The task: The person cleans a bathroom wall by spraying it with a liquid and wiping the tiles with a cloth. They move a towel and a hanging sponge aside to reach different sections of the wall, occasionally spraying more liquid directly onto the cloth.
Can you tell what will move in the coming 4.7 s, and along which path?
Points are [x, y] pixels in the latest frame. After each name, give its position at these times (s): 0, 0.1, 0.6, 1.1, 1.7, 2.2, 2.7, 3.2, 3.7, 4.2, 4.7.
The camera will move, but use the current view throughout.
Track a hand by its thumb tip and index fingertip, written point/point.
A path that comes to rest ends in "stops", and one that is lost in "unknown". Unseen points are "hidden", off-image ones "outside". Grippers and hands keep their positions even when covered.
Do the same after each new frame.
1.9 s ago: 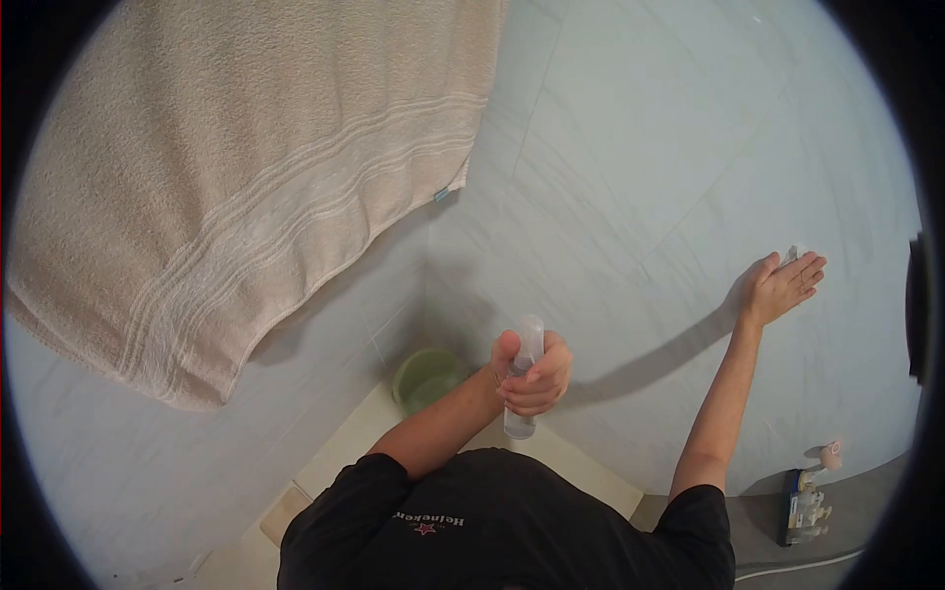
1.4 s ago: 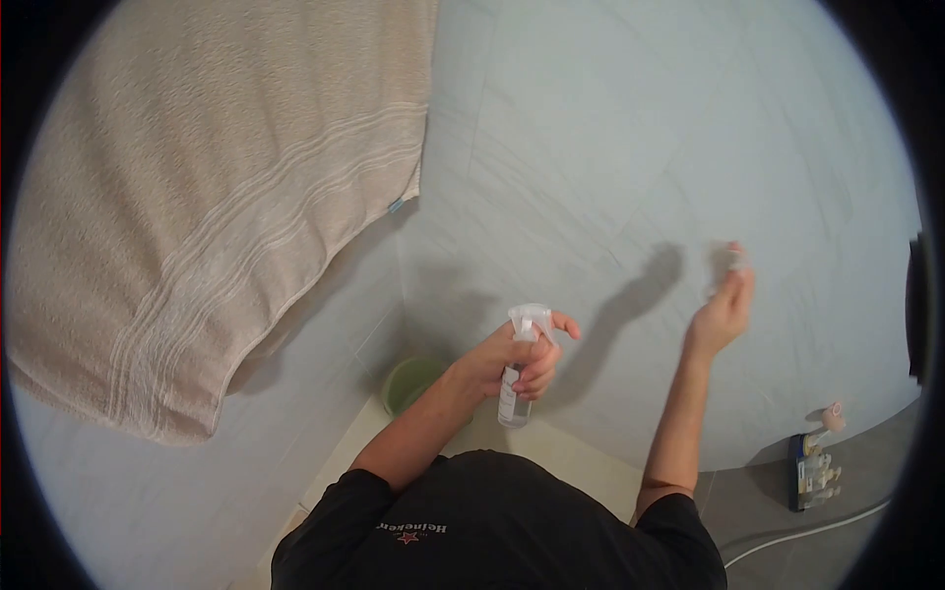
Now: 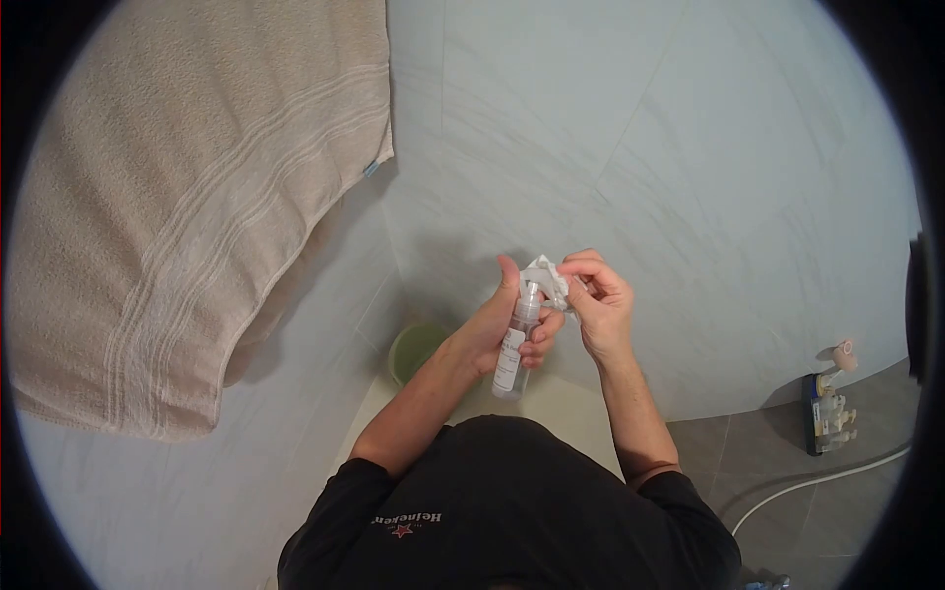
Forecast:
small clear spray bottle: [517, 339] [525, 331] [526, 322] [531, 324] [528, 322] [510, 333] [473, 345] [473, 346] [462, 349] [482, 355] [488, 356]
small white wiping cloth: [548, 282] [560, 278] [665, 273] [767, 278] [677, 243] [787, 53] [632, 165] outside [742, 9] [619, 199] hidden
left hand: [494, 253]/[562, 305] [497, 252]/[561, 296] [492, 250]/[545, 283] [499, 254]/[552, 285] [497, 257]/[545, 286] [477, 273]/[527, 298] [436, 290]/[483, 310] [446, 296]/[485, 314] [427, 300]/[468, 315] [449, 301]/[492, 321] [477, 309]/[495, 324]
right hand: [563, 282]/[559, 269] [575, 272]/[572, 252] [684, 275]/[676, 257] [770, 281]/[770, 279] [642, 247]/[671, 226] [751, 67]/[765, 32] [605, 208]/[605, 164] [677, 3]/outside [693, 35]/outside [606, 239]/[599, 201] unknown

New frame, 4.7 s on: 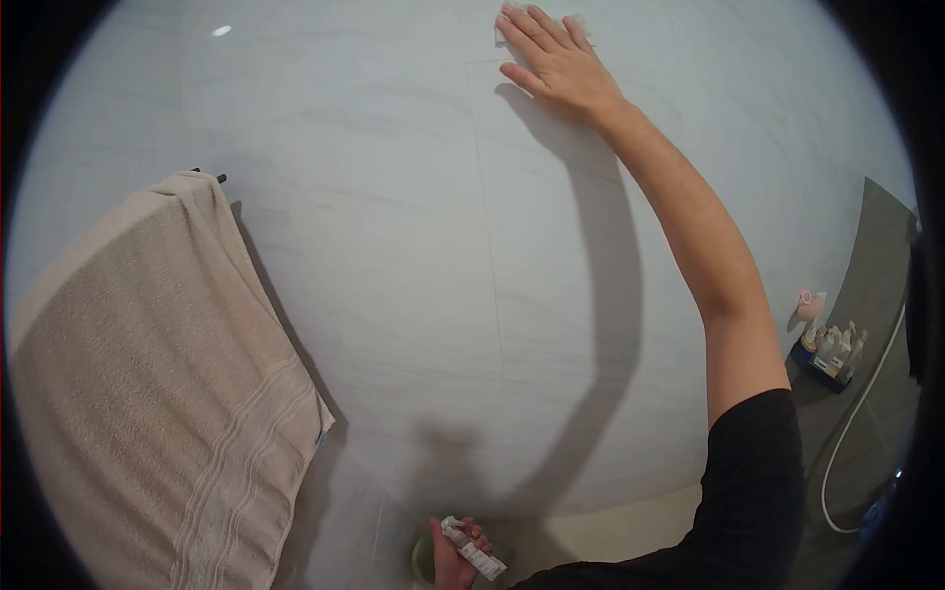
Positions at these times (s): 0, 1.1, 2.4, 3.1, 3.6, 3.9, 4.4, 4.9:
small clear spray bottle: [472, 550] [478, 541] [483, 543] [496, 533] [503, 530] [493, 534] [485, 537] [469, 545]
small white wiping cloth: [542, 28] [589, 54] [641, 52] [619, 375] [676, 85] [672, 184] [606, 360] [505, 394]
left hand: [446, 521]/[467, 525] [485, 515]/[484, 521] [494, 518]/[492, 516] [509, 510]/[509, 505] [519, 505]/[516, 502] [507, 512]/[506, 507] [499, 516]/[499, 513] [476, 521]/[476, 518]
right hand: [505, 79]/[507, 23] [553, 109]/[548, 60] [602, 76]/[614, 31] [604, 407]/[603, 376] [644, 117]/[662, 68] [639, 218]/[664, 167] [560, 374]/[606, 355] [483, 426]/[486, 397]

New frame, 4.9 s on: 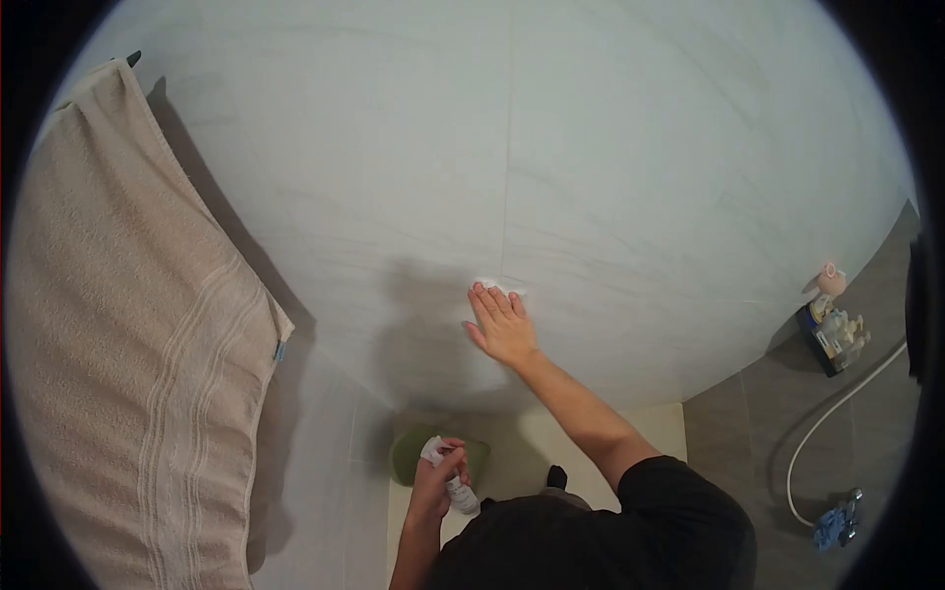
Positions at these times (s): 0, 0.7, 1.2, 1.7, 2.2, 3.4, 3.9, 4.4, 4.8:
small clear spray bottle: [452, 478] [460, 475] [459, 474] [460, 478] [484, 464] [764, 347] [838, 222] [841, 222] [820, 238]
small white wiping cloth: [498, 291] [579, 271] [749, 59] [550, 249] [739, 34] hidden hidden hidden hidden
left hand: [460, 450]/[460, 445] [470, 446]/[471, 440] [471, 447]/[472, 442] [473, 451]/[474, 445] [497, 461]/[475, 430] [771, 328]/[769, 304] [852, 201]/[843, 194] [851, 213]/[845, 210] [832, 218]/[824, 220]
right hand: [470, 327]/[475, 294] [533, 302]/[566, 263] [679, 99]/[708, 46] [554, 294]/[528, 255] [696, 66]/[716, 10] [695, 458]/[696, 456] [703, 455]/[704, 451] [702, 463]/[705, 459] [705, 471]/[705, 470]

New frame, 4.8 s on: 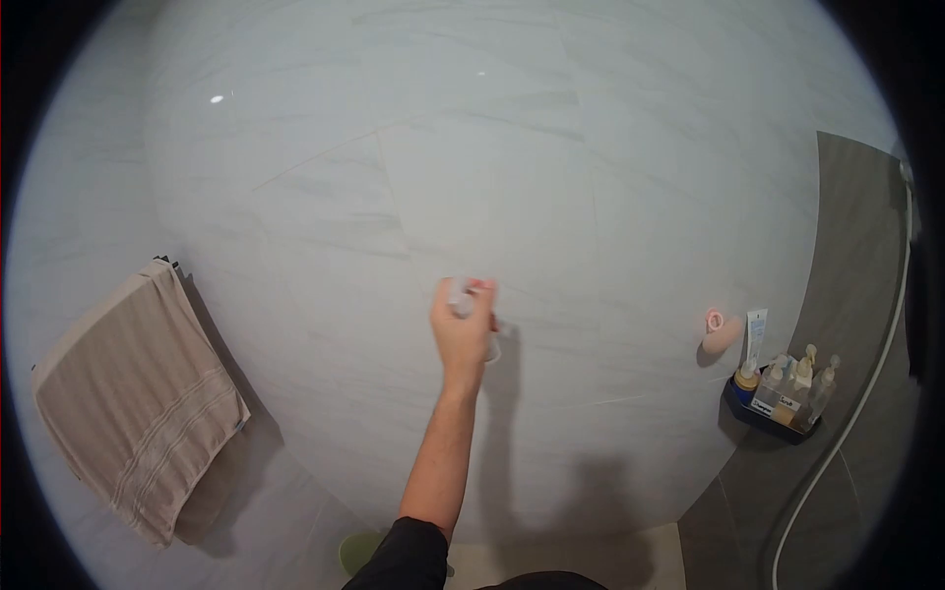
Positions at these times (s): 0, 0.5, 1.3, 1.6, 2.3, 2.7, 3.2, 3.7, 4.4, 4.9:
small clear spray bottle: [470, 310] [473, 330] [492, 391] [487, 406] [478, 460] [452, 517] [408, 512] [414, 508] [409, 509] [418, 500]
small white wiping cloth: hidden hidden hidden hidden [654, 454] [544, 319] [450, 320] [403, 169] [473, 237] [508, 275]
left hand: [489, 280]/[481, 289] [490, 303]/[480, 313] [508, 366]/[501, 373] [508, 389]/[500, 397] [494, 445]/[489, 445] [468, 507]/[464, 504] [419, 512]/[420, 510] [426, 500]/[431, 500] [422, 507]/[426, 508] [433, 498]/[434, 495]
right hand: outside outside outside/[659, 589] outside/[659, 589] [666, 447]/[660, 438] [536, 343]/[527, 324] [449, 362]/[428, 333] [399, 219]/[384, 172] [459, 292]/[450, 245] [481, 325]/[486, 278]

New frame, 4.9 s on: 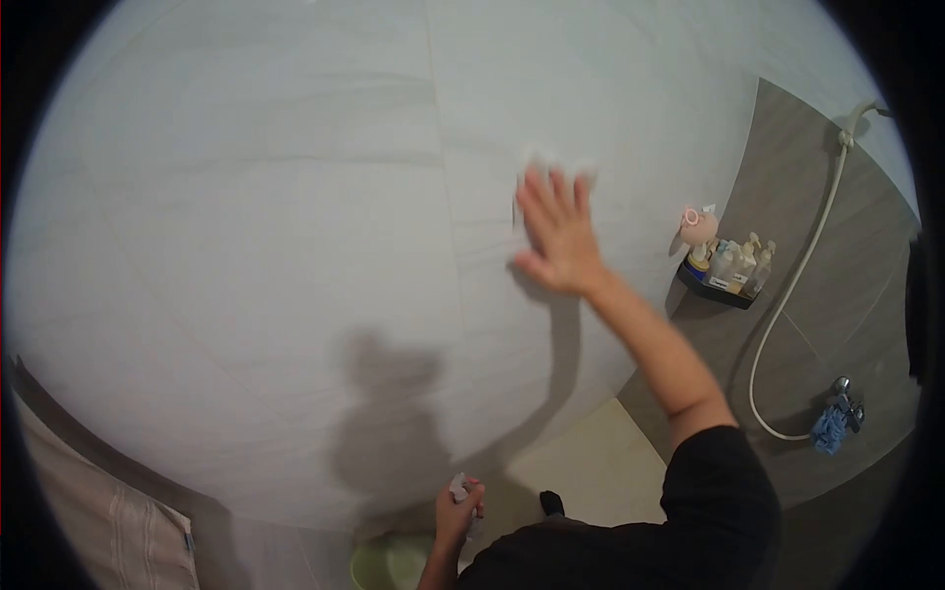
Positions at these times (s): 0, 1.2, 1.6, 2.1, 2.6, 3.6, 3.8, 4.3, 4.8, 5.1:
small clear spray bottle: [465, 500] [453, 485] [457, 498] [470, 497] [467, 511] [463, 513] [466, 512] [467, 520] [469, 512] [502, 490]
small white wiping cloth: [552, 183] outside [593, 130] [595, 147] [628, 144] [588, 205] [580, 217] [492, 349] [631, 285] [620, 290]
left hand: [482, 488]/[476, 484] [474, 482]/[470, 477] [473, 485]/[471, 480] [488, 487]/[484, 485] [483, 496]/[479, 492] [478, 493]/[474, 489] [483, 495]/[478, 491] [485, 503]/[480, 499] [484, 496]/[477, 492] [518, 472]/[509, 468]
right hand: [511, 256]/[517, 188] outside [548, 199]/[561, 128] [558, 212]/[561, 143] [584, 188]/[612, 133] [579, 60]/[607, 11] [537, 279]/[557, 219] [451, 396]/[464, 350] [591, 295]/[627, 274] [593, 315]/[618, 281]

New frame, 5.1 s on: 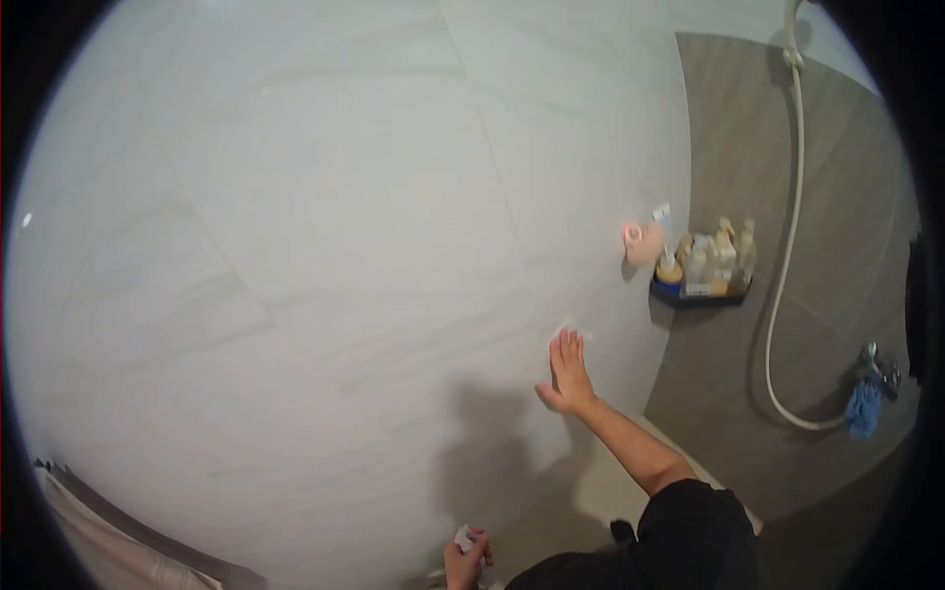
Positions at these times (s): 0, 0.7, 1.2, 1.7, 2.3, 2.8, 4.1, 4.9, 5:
small clear spray bottle: [470, 552] [585, 461] [591, 454] [597, 460] [596, 472] [589, 491] [604, 434] [580, 365] [573, 339]
small white wiping cloth: [569, 339] [506, 125] [612, 35] [554, 233] [550, 288] [615, 156] [635, 301] [683, 402] [682, 402]
left hand: [482, 535]/[479, 530] [600, 442]/[587, 442] [605, 436]/[590, 434] [609, 441]/[602, 439] [606, 454]/[600, 452] [594, 471]/[589, 469] [611, 412]/[601, 407] [588, 342]/[584, 354] [587, 318]/[581, 332]
right hand: [545, 372]/[563, 331] [512, 207]/[481, 144] [578, 56]/[594, 18] [583, 302]/[548, 263] [559, 354]/[537, 307] [571, 190]/[603, 149] [640, 305]/[634, 289] [687, 397]/[681, 390] [686, 398]/[681, 391]

